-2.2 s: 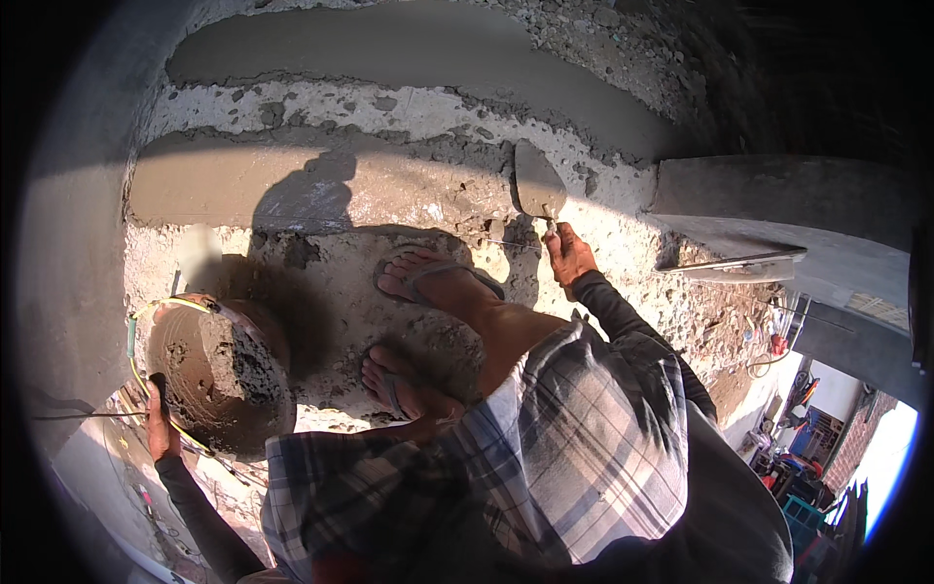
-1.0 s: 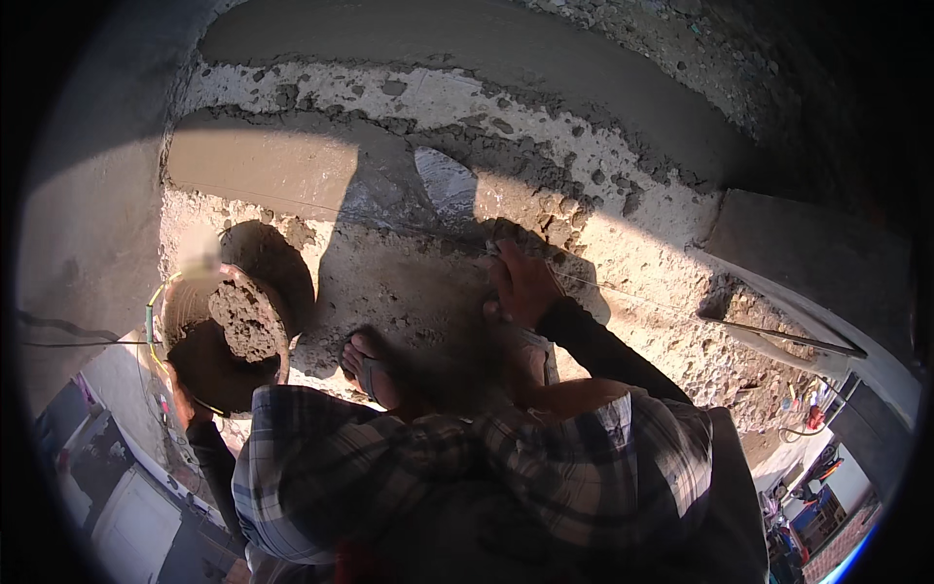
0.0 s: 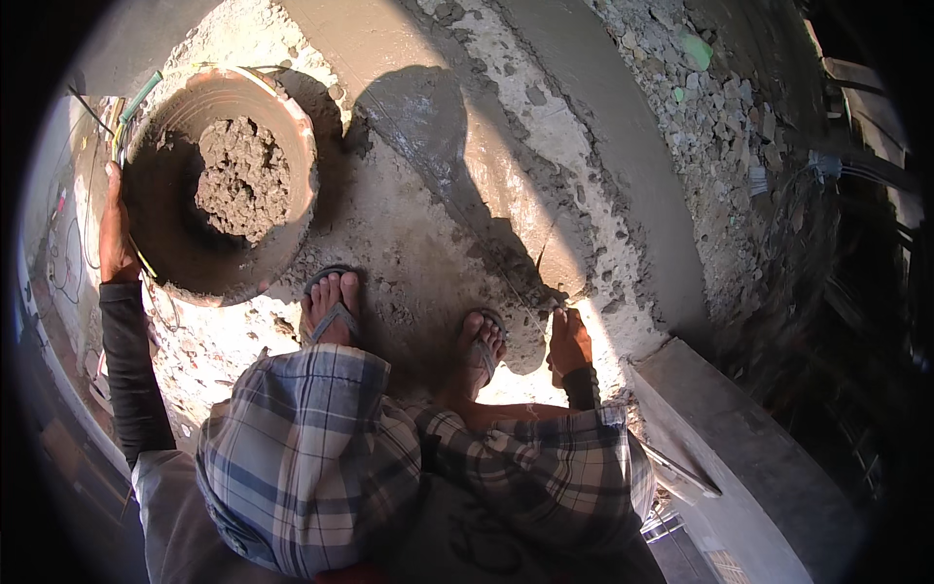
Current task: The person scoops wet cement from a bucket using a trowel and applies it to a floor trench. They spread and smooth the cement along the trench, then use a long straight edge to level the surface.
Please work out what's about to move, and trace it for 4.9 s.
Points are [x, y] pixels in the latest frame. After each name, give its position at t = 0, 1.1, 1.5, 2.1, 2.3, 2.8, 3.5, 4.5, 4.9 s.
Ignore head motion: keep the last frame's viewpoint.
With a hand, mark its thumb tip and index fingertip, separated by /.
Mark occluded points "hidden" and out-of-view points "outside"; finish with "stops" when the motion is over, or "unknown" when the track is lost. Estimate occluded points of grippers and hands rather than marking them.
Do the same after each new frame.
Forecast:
metal trowel with wooden handle: [560, 267] [566, 205] [502, 170] [556, 219] [403, 110] [293, 249] [599, 169] [473, 219] [536, 265]
cement bucket with yellow handle: [219, 187] [208, 196] [215, 195] [256, 176] [278, 174] [283, 172] [207, 176] [177, 183] [167, 185]
left hand: [114, 165]/[147, 155] [112, 181]/[136, 176] [116, 178]/[141, 171] [134, 148]/[165, 137] [163, 135]/[188, 118] [176, 127]/[188, 116] [120, 153]/[128, 148] unknown
right hand: [557, 314]/[559, 320] [557, 255]/[569, 257] [503, 218]/[490, 233] [599, 280]/[610, 276] [473, 162]/[487, 141] [342, 273]/[358, 266] [606, 246]/[616, 242] [486, 289]/[487, 284] [502, 322]/[501, 316]

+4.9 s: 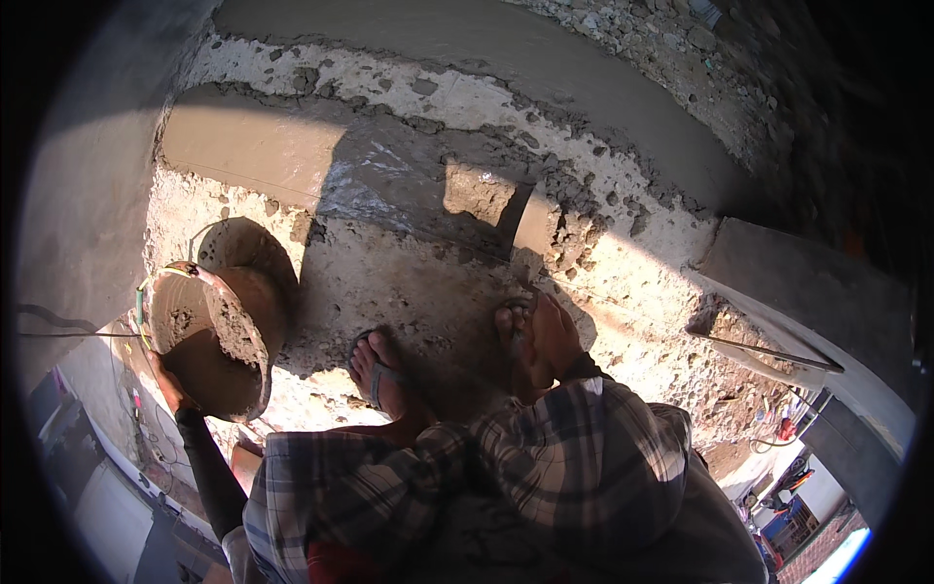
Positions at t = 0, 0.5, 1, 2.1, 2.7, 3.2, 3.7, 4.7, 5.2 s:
metal trowel with wooden handle: [533, 234] [559, 200] [557, 194] [461, 164] [121, 236] [181, 304] [158, 330] [126, 374] [142, 374]
long white plastering float: [766, 359] [766, 359] [766, 359] [766, 359] [766, 359] [766, 359] [765, 336] [688, 303] [264, 249]
left hand: [149, 355]/[156, 348] [156, 347]/[164, 339] [155, 355]/[162, 348] [387, 270]/[415, 264] [199, 278]/[207, 246] [160, 322]/[166, 298] [112, 271]/[115, 256] [169, 379]/[177, 379] [178, 378]/[179, 365]
right hand: [528, 306]/[528, 299] [570, 246]/[581, 243] [561, 242]/[547, 256] [489, 257]/[493, 245] [775, 341]/[777, 340] [726, 343]/[734, 330] [740, 351]/[746, 344] [703, 321]/[719, 274] [444, 158]/[469, 142]

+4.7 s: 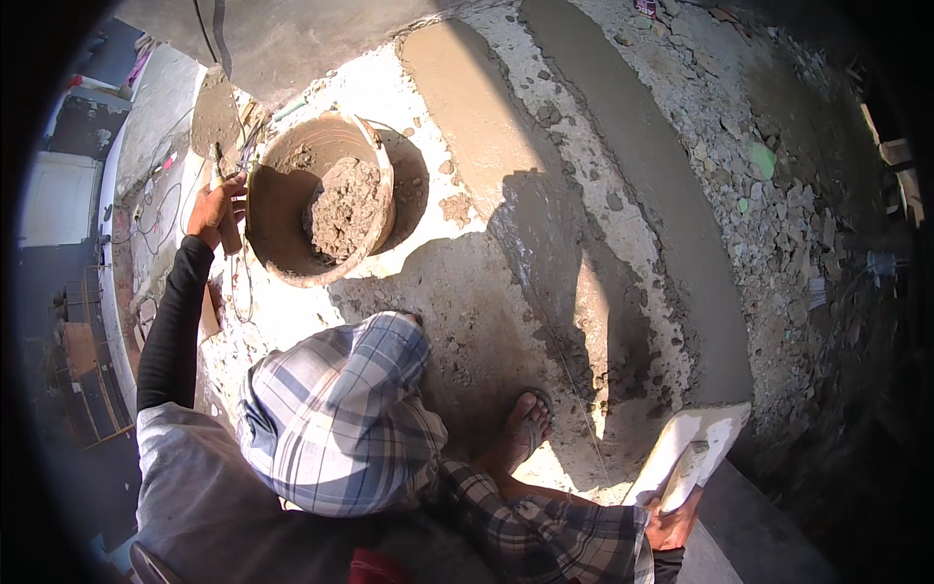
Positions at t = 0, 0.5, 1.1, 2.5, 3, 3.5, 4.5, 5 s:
metal trowel with wooden handle: [215, 128] [224, 145] [238, 149] [226, 148] [234, 145] [226, 148] stops
long white plastering float: [686, 464] [587, 250] [444, 96] [538, 268] [518, 139] [562, 302] [456, 104] [455, 88]
left hand: [242, 176]/[242, 183] [251, 183]/[258, 177] [256, 200]/[248, 207] [246, 204]/[244, 202] [254, 195]/[254, 193] [247, 202]/[247, 200] stops
right hand: [651, 504]/[685, 480] [618, 264]/[629, 267] [453, 93]/[466, 81] [569, 324]/[563, 289] [530, 134]/[542, 116] [593, 361]/[596, 323] [469, 120]/[482, 99] [451, 93]/[466, 80]

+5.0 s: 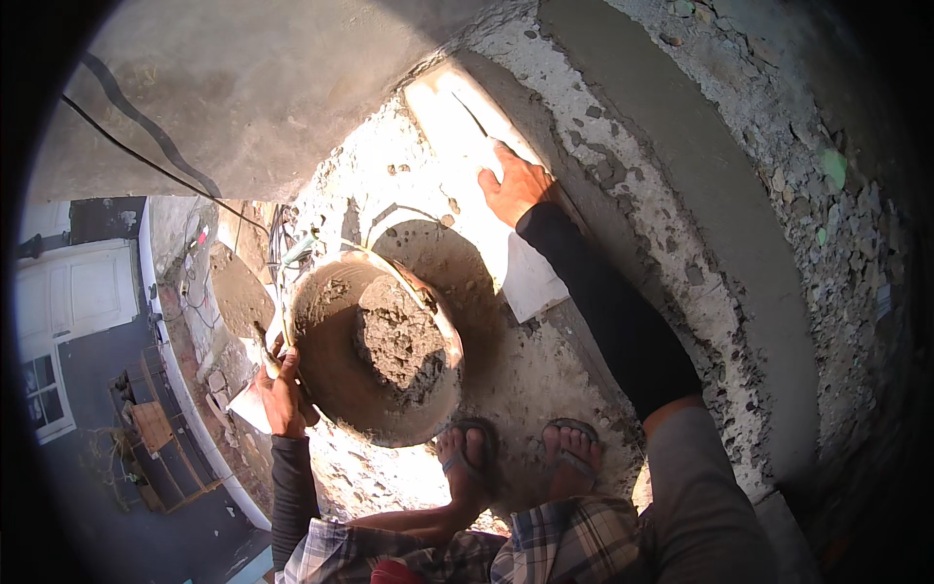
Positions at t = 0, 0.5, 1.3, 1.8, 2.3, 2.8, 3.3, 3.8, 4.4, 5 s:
cement bucket with yellow handle: [374, 347] [373, 344] [368, 340] [365, 334] [384, 333] [380, 336] [372, 333] [381, 333] [376, 333] [363, 325]
long white plastering float: [489, 187] [520, 252] [598, 295] [618, 400] [571, 266] [506, 169] [637, 406] [567, 222] [664, 297] [650, 332]
right hand: [484, 165]/[497, 136] [517, 243]/[520, 204] [616, 309]/[624, 267] [634, 428]/[637, 390] [572, 275]/[579, 236] [495, 151]/[513, 125] [645, 446]/[654, 410] [571, 221]/[583, 181] [666, 312]/[684, 283] [662, 357]/[682, 322]

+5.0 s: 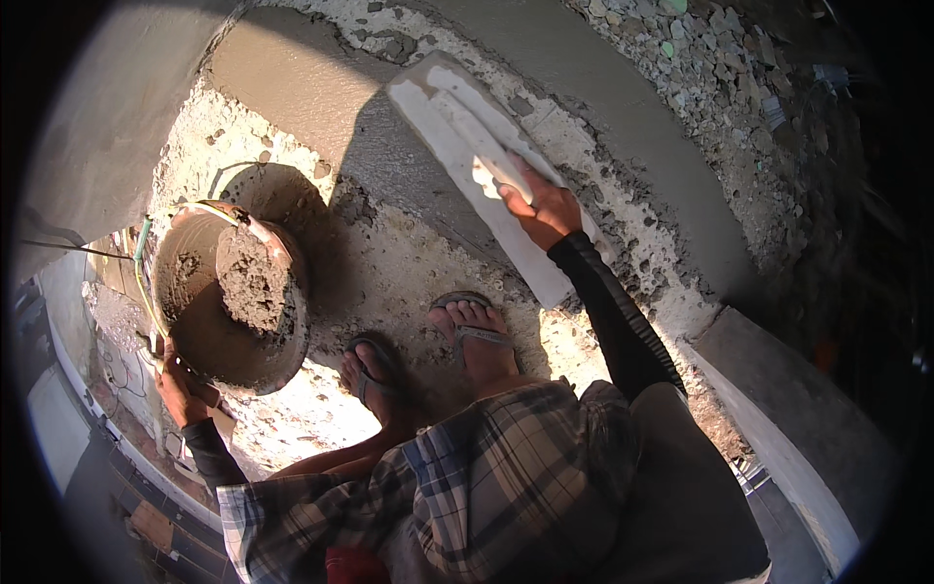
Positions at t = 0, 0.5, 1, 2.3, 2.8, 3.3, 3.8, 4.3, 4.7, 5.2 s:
cement bucket with yellow handle: [229, 298] [231, 295] [242, 296] [246, 294] [244, 299] [238, 305] [242, 303] [239, 301] [239, 297] [247, 289]
long white plastering float: [489, 172] [435, 187] [517, 151] [294, 88] [296, 93] [291, 93] [324, 101] [524, 63] [510, 96] [518, 92]
right hand: [512, 191]/[521, 152] [432, 203]/[431, 164] [545, 166]/[552, 131] [284, 77]/[300, 47] [292, 77]/[307, 44] [283, 86]/[295, 58] [319, 96]/[330, 65] [524, 67]/[542, 45] [522, 106]/[536, 79] [408, 192]/[419, 184]

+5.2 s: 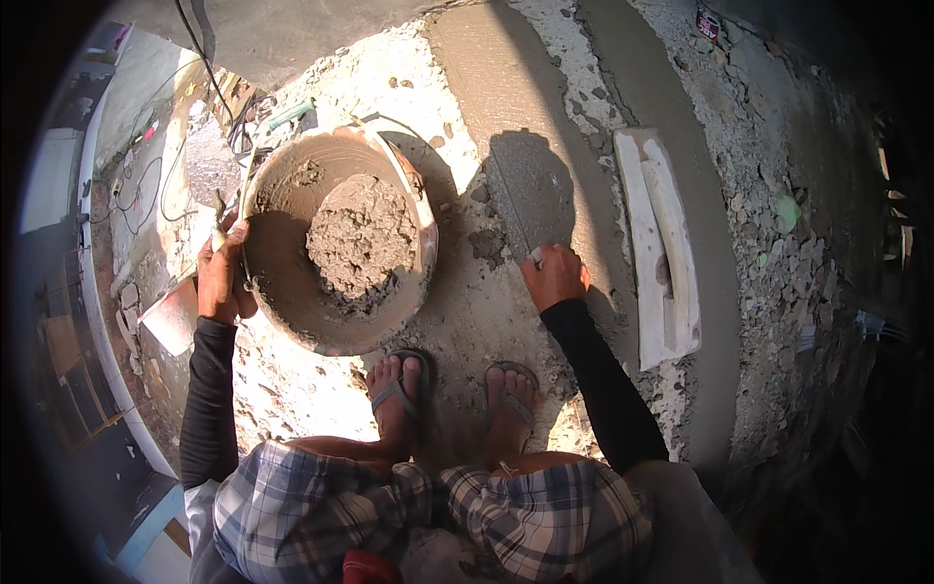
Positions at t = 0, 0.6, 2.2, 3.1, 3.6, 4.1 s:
metal trowel with wooden handle: [212, 172] [202, 172] hidden [175, 243] [383, 413] [391, 373]
cement bucket with yellow handle: [339, 239] [320, 237] [314, 166] [346, 245] [488, 388] [500, 425]
long white plastering float: [658, 245] [646, 244] [664, 543] outside outside hidden
left hand: [240, 225]/[239, 213] [225, 230]/[237, 217] [274, 182]/[282, 189] [246, 261]/[253, 262] [394, 441]/[396, 437] [424, 443]/[416, 402]
right hand: [530, 262]/[541, 262] [663, 301]/[689, 293] [629, 560]/[655, 553] unknown

